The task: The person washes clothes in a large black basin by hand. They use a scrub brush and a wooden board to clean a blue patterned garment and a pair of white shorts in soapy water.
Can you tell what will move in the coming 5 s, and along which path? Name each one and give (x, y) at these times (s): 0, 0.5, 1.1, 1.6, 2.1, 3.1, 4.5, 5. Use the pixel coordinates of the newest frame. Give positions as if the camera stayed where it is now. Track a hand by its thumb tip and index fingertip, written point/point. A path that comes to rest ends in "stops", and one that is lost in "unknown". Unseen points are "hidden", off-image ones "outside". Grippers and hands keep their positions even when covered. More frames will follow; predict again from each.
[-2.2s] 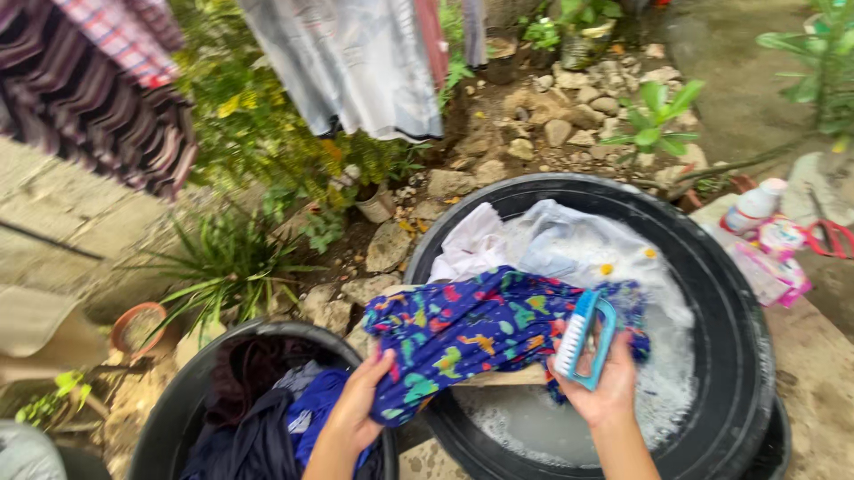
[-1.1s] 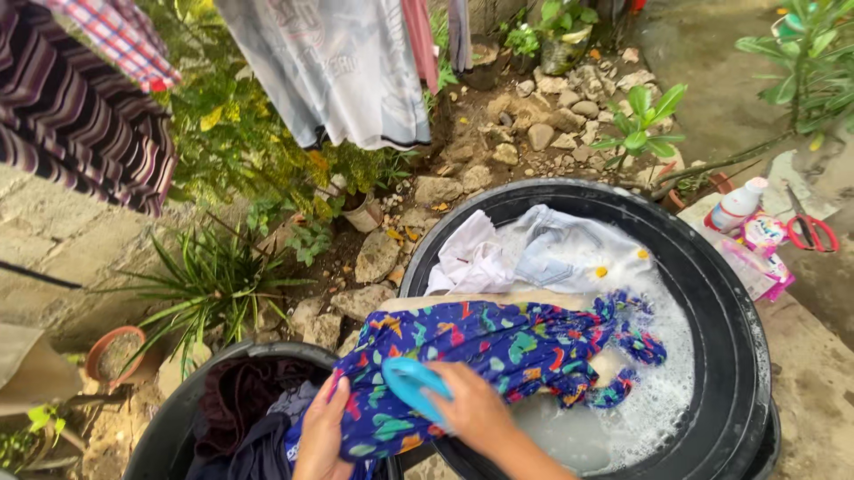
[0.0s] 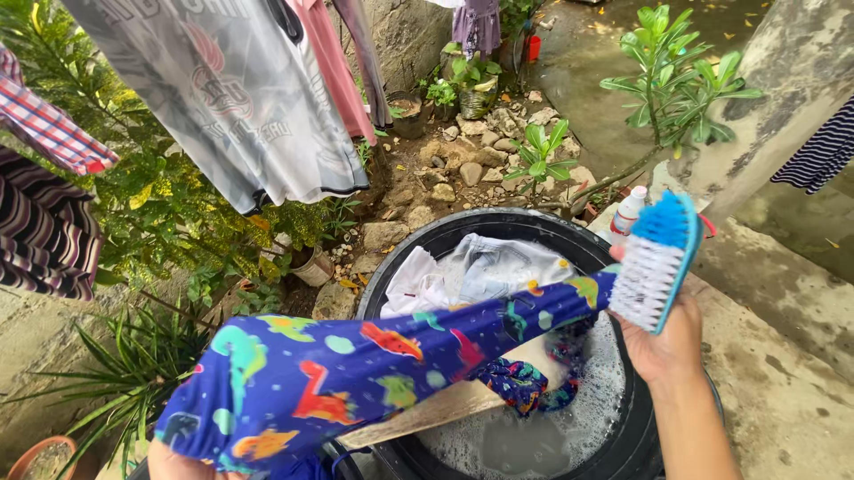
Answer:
blue patterned garment: (394, 360) (443, 353) (445, 365) (408, 375) (420, 387) (455, 377) (443, 372) (445, 373)
blue scrub brush: (654, 263) (536, 367) (520, 408) (514, 337) (531, 331) (533, 444) (581, 312) (591, 329)
left hand: (196, 388)/(237, 370) (381, 353)/(413, 354) (359, 363)/(372, 358) (295, 373)/(320, 361) (293, 392)/(309, 389) (476, 345)/(472, 341) (381, 378)/(358, 365) (448, 375)/(443, 370)
right hand: (656, 268)/(635, 245) (535, 365)/(547, 363) (524, 393)/(518, 387) (504, 355)/(522, 330) (517, 346)/(538, 332) (551, 463)/(531, 453) (569, 335)/(602, 306) (531, 385)/(534, 383)

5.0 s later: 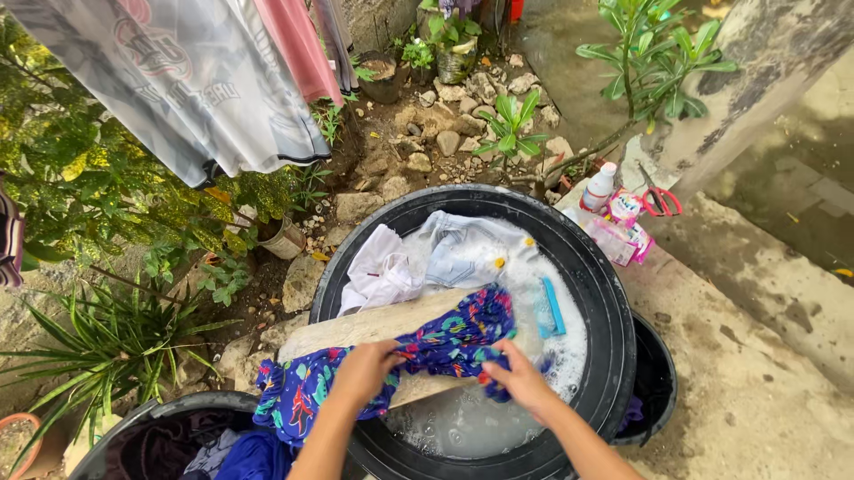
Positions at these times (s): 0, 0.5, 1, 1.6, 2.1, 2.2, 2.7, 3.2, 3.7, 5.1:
blue patterned garment: (400, 357) (367, 385) (363, 371) (304, 359) (377, 338) (364, 334) (383, 378) (394, 364) (386, 360) (382, 362)
blue scrub brush: (550, 308) (550, 308) (550, 308) (550, 308) hidden hidden hidden (529, 292) (381, 366) (450, 311)
left hand: (402, 360)/(398, 355) (392, 257)/(385, 230) (286, 401)/(246, 396) (131, 338)/(139, 280) (231, 283)/(294, 286) (201, 262)/(241, 260) (298, 350)/(310, 346) (322, 380)/(330, 376) (306, 386)/(313, 375) (298, 403)/(320, 393)
right hand: (487, 367)/(490, 364) (530, 408)/(512, 394) (465, 443)/(469, 423) (547, 331)/(543, 334) (549, 296)/(551, 305) (557, 289)/(560, 297) (530, 350)/(535, 355) (514, 316)/(537, 300) (389, 404)/(390, 353) (449, 335)/(466, 303)

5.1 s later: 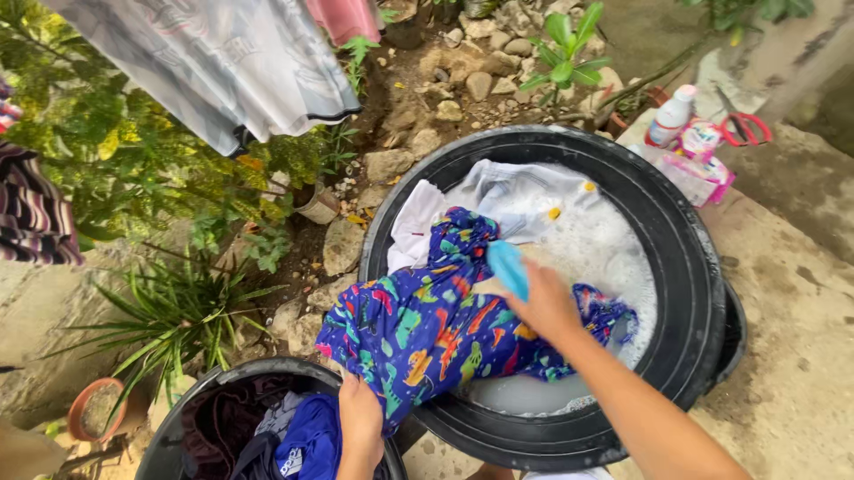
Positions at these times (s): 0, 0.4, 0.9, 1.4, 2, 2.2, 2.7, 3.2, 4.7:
blue patterned garment: (438, 327) (433, 326) (428, 309) (337, 307) (435, 307) (435, 306) (424, 303) (430, 320) (445, 324)
blue scrub brush: (508, 271) (534, 351) (578, 319) (550, 370) (539, 299) (540, 381) (472, 302) (479, 286) (556, 296)
left hand: (357, 371)/(377, 360) (400, 341)/(421, 327) (380, 337)/(389, 307) (369, 292)/(375, 272) (385, 327)/(386, 325) (393, 346)/(395, 349) (399, 339)/(393, 326) (379, 344)/(367, 327) (357, 389)/(344, 395)
right hand: (508, 297)/(524, 261) (545, 372)/(537, 360) (586, 349)/(575, 310) (565, 391)/(544, 362) (563, 329)/(550, 292) (556, 402)/(547, 366) (460, 328)/(471, 291) (467, 309)/(494, 276) (548, 318)/(564, 287)

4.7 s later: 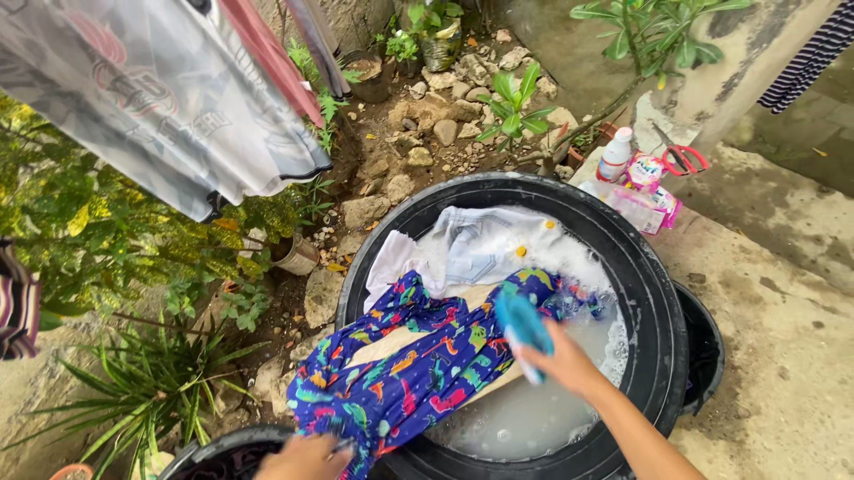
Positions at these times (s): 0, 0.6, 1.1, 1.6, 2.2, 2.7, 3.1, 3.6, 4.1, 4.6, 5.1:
blue patterned garment: (420, 367) (432, 347) (413, 360) (387, 371) (390, 372) (365, 381) (338, 382) (366, 394) (543, 377) (524, 395) (536, 389)
blue scrub brush: (523, 331) (536, 375) (547, 412) (417, 394) (494, 324) (560, 278) stops
left hand: (333, 444)/(320, 451) (502, 305)/(484, 290) (513, 329)/(498, 350) (371, 382)/(372, 386) (369, 385)/(368, 392) (353, 349)/(339, 325) (336, 428)/(279, 396) (299, 398)/(299, 390) (503, 364)/(503, 360) (502, 441)/(505, 438) (531, 386)/(514, 372)
right hand: (518, 353)/(532, 321) (554, 406)/(552, 395) (560, 418)/(547, 418) (427, 402)/(433, 359) (482, 340)/(496, 317) (396, 339)/(390, 288) (348, 389)/(337, 317) (432, 397)/(421, 366) (577, 368)/(585, 322) (541, 429)/(536, 367) (558, 410)/(540, 365)

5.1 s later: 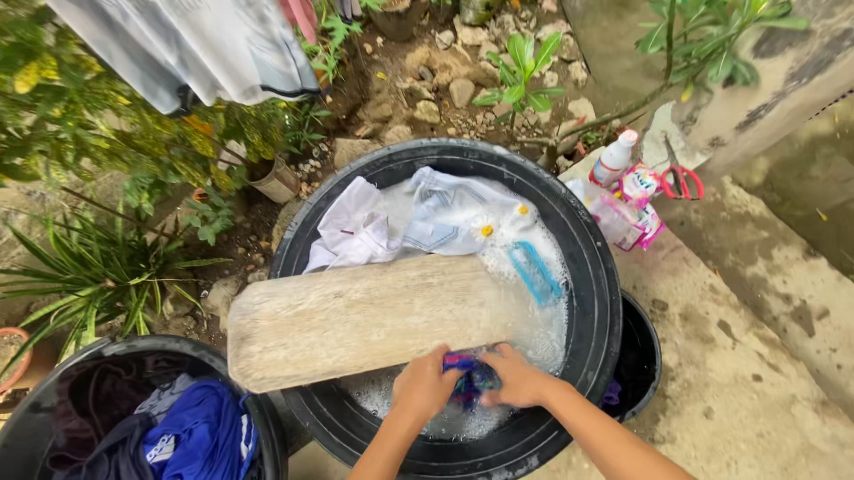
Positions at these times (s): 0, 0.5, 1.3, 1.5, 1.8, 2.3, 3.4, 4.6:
blue patterned garment: (467, 376) (472, 362) (657, 261) (711, 258) (586, 350) (590, 323) (463, 358) outside
left hand: (460, 371)/(448, 353) (361, 302)/(367, 279) (616, 329)/(589, 310) (559, 347)/(558, 344) (565, 319)/(566, 293) (555, 337)/(557, 288) (409, 302)/(455, 297) outside
right hand: (485, 401)/(480, 353) (575, 320)/(554, 306) outside outside (663, 317)/(659, 302) (615, 270)/(571, 267) (504, 367)/(494, 331) (162, 395)/(174, 394)

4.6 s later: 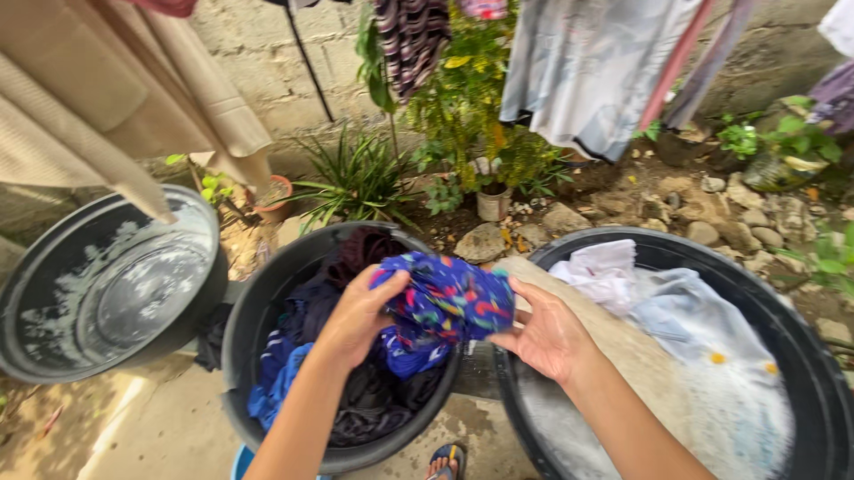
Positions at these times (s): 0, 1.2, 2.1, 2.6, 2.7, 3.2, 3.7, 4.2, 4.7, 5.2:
blue patterned garment: (443, 299) (317, 280) hidden hidden hidden hidden hidden hidden hidden hidden
blue scrub brush: hidden hidden (753, 426) (650, 460) (632, 463) outside (762, 471) (797, 367) (649, 468) (625, 474)
wooden board: (607, 367) (607, 367) (631, 320) (621, 327) stops
white shorts: (599, 273) (599, 273) (599, 273) (599, 273) (599, 273) (613, 274) (693, 268) (729, 245) (614, 342) (582, 366)
left hand: (404, 270)/(410, 267) (554, 378)/(558, 345) (601, 374)/(556, 342) (608, 399)/(596, 379) (610, 431)/(602, 419) (623, 304)/(616, 283) (720, 242)/(723, 229) (808, 174)/(804, 142) (588, 320)/(573, 311) (531, 344)/(522, 348)
right hand: (518, 282)/(501, 286) (662, 430)/(645, 421) (704, 442)/(769, 432) outside/(646, 473) outside/(642, 475) outside (756, 468)/(749, 457) (788, 372)/(784, 347) (654, 468)/(653, 462) (634, 467)/(619, 449)

